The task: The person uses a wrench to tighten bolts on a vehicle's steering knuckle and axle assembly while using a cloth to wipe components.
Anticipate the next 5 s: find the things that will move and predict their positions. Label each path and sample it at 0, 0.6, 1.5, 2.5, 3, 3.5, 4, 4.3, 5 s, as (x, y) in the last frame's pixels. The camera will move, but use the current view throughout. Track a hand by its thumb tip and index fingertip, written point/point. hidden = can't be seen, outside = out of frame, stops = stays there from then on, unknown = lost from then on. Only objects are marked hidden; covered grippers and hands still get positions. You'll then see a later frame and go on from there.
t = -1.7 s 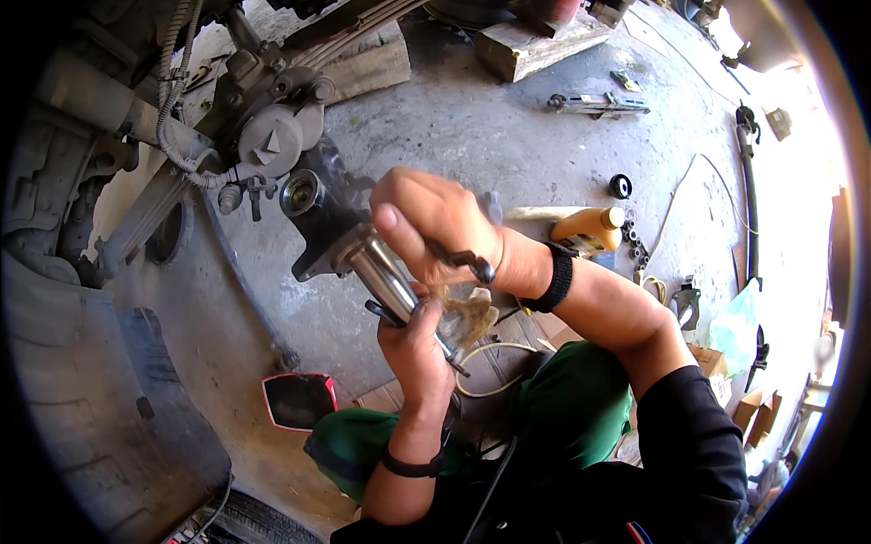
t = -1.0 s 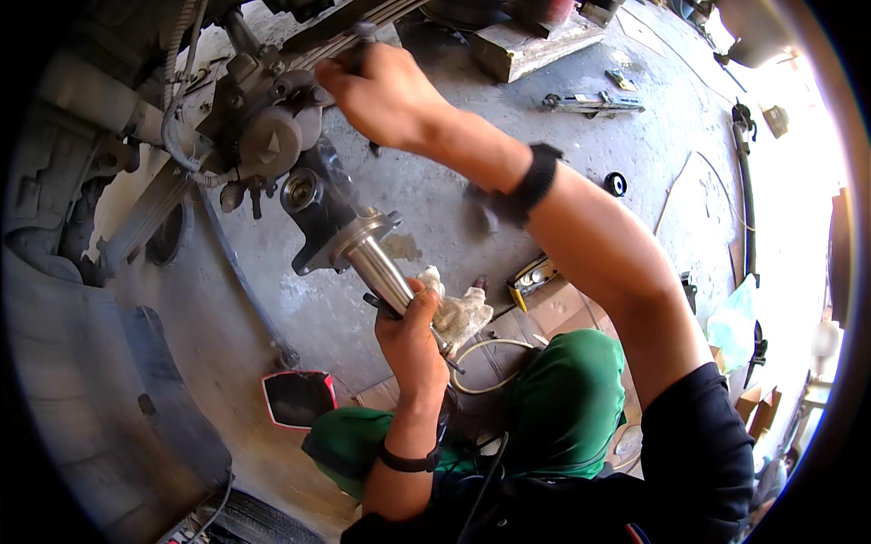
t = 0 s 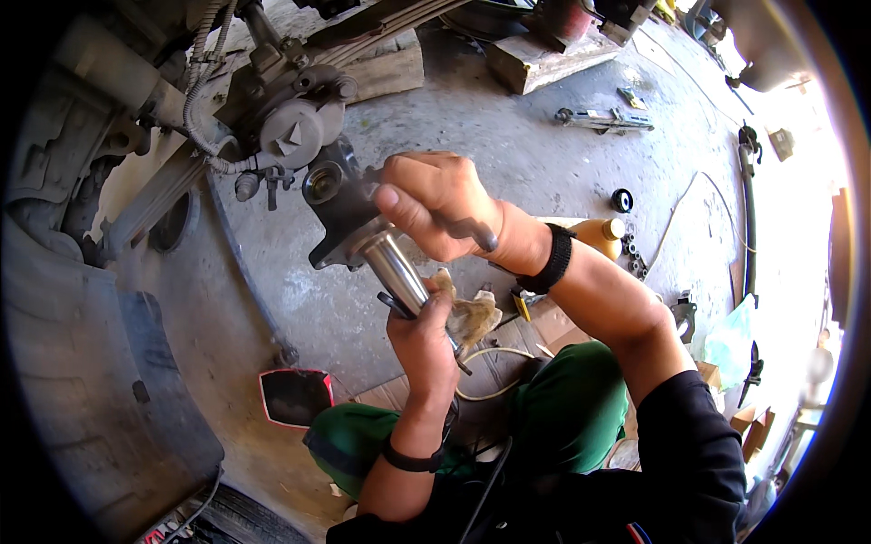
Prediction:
offset ring wrench: (425, 215) (410, 168) (395, 144) (398, 181) (475, 129) (437, 172) (424, 189) (399, 181) (333, 95)
right hand: (378, 204)/(404, 204) (370, 143)/(379, 148) (405, 160)/(374, 149) (410, 192)/(365, 186) (443, 112)/(423, 106) (391, 146)/(376, 138) (392, 168)/(380, 177) (349, 144)/(328, 143) (317, 102)/(339, 115)

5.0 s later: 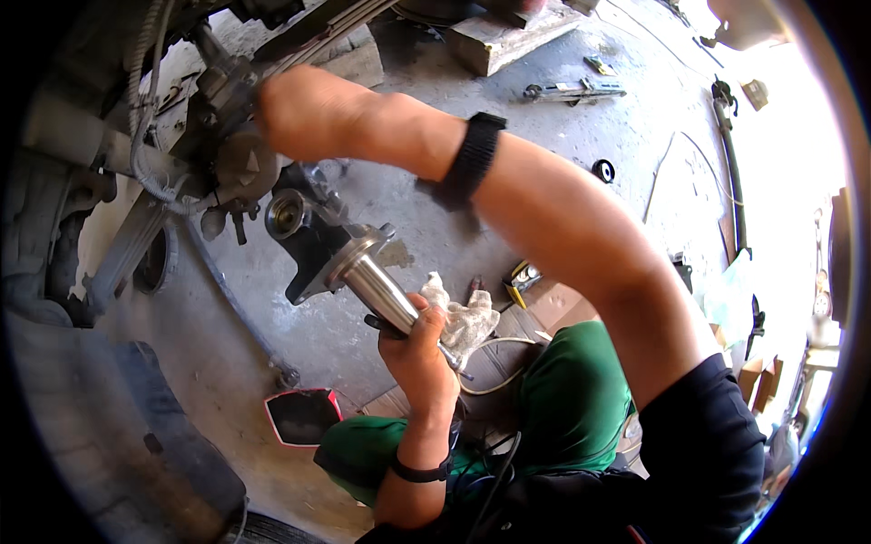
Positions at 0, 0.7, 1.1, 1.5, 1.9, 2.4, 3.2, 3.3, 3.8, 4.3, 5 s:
offset ring wrench: (283, 116) (404, 232) (395, 255) (398, 247) (256, 111) (368, 134) (268, 114) (275, 123) (370, 182) (305, 143) (367, 186)
right hand: (266, 126)/(293, 135) (346, 214)/(359, 206) (343, 233)/(350, 224) (343, 220)/(356, 214) (264, 152)/(278, 152) (319, 122)/(337, 132) (260, 134)/(283, 141) (259, 140)/(281, 158) (311, 169)/(334, 168) (281, 158)/(287, 154) (306, 166)/(324, 166)

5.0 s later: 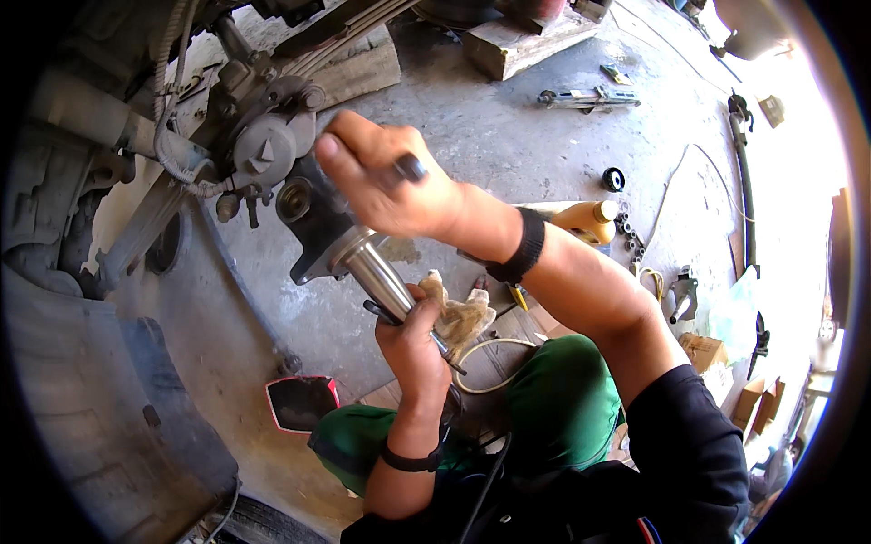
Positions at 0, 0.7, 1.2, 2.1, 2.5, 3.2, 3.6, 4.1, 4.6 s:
offset ring wrench: (377, 174) (411, 239) (294, 109) (407, 245) (296, 105) (398, 227) (301, 98) (374, 174) (400, 203)
right hand: (322, 152)/(339, 153) (351, 205)/(363, 204) (274, 122)/(292, 140) (348, 203)/(361, 202) (291, 126)/(299, 136) (342, 191)/(354, 188) (285, 130)/(301, 133) (325, 137)/(338, 144) (348, 163)/(361, 164)

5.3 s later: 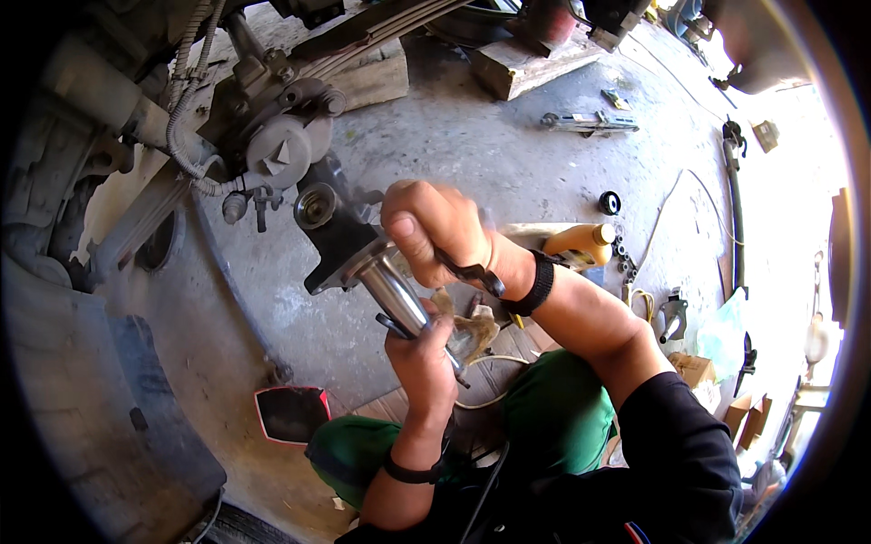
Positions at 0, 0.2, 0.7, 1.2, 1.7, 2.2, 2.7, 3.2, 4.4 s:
offset ring wrench: (438, 254) (437, 262) (429, 260) (324, 115) (419, 166) (444, 255) (434, 267) (308, 107) (316, 105)
right hand: (386, 225)/(393, 223) (392, 244)/(399, 241) (404, 274)/(408, 269) (313, 138)/(327, 140) (374, 130)/(384, 140) (396, 229)/(405, 227) (403, 265)/(408, 261) (294, 132)/(302, 145) (301, 125)/(311, 138)

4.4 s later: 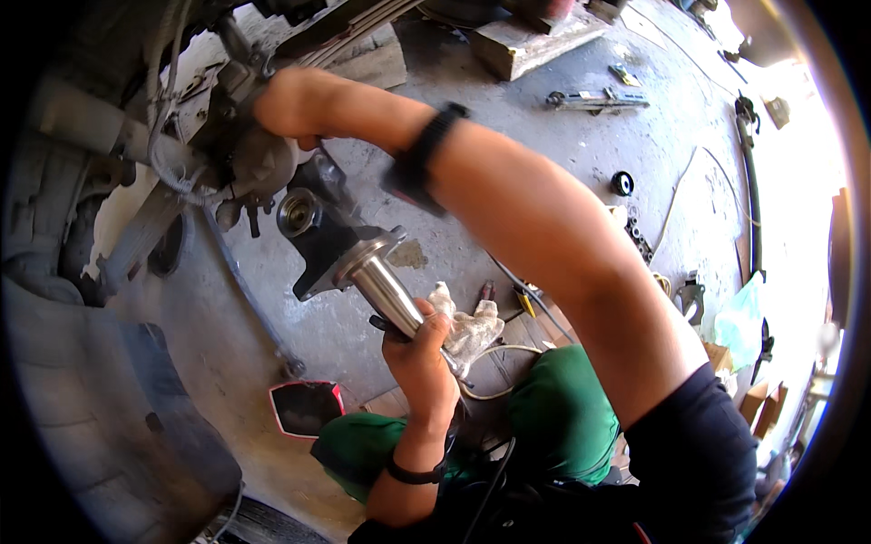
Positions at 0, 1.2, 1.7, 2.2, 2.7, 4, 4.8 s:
offset ring wrench: (291, 109) (414, 271) (411, 270) (281, 114) (410, 235) (406, 222) (404, 238)
right hand: (278, 131)/(291, 143) (380, 263)/(384, 260) (372, 268)/(383, 264) (277, 123)/(293, 124) (360, 201)/(371, 202) (357, 181)/(370, 188) (353, 208)/(361, 210)

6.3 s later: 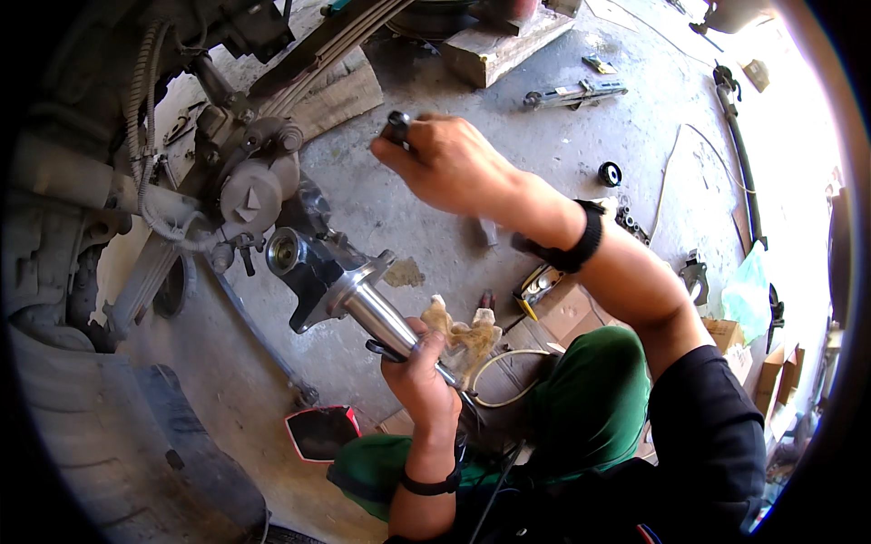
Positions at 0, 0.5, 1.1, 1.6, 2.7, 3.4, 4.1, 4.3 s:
offset ring wrench: (395, 152) (441, 200) (367, 234) (342, 218) (359, 218) (321, 195) (396, 265) (381, 291)
dark slim wrench: (415, 369) (402, 370) (390, 375) stops
left hand: (432, 337)/(420, 327) (423, 343)/(411, 330) (417, 353)/(407, 341) (420, 353)/(400, 337) (421, 347)/(407, 334) stops
right hand: (380, 156)/(411, 159) (459, 234)/(440, 200) (378, 224)/(390, 248) (341, 209)/(350, 225) (364, 202)/(368, 212) (308, 172)/(317, 185) (409, 278)/(428, 302) (405, 293)/(411, 282)

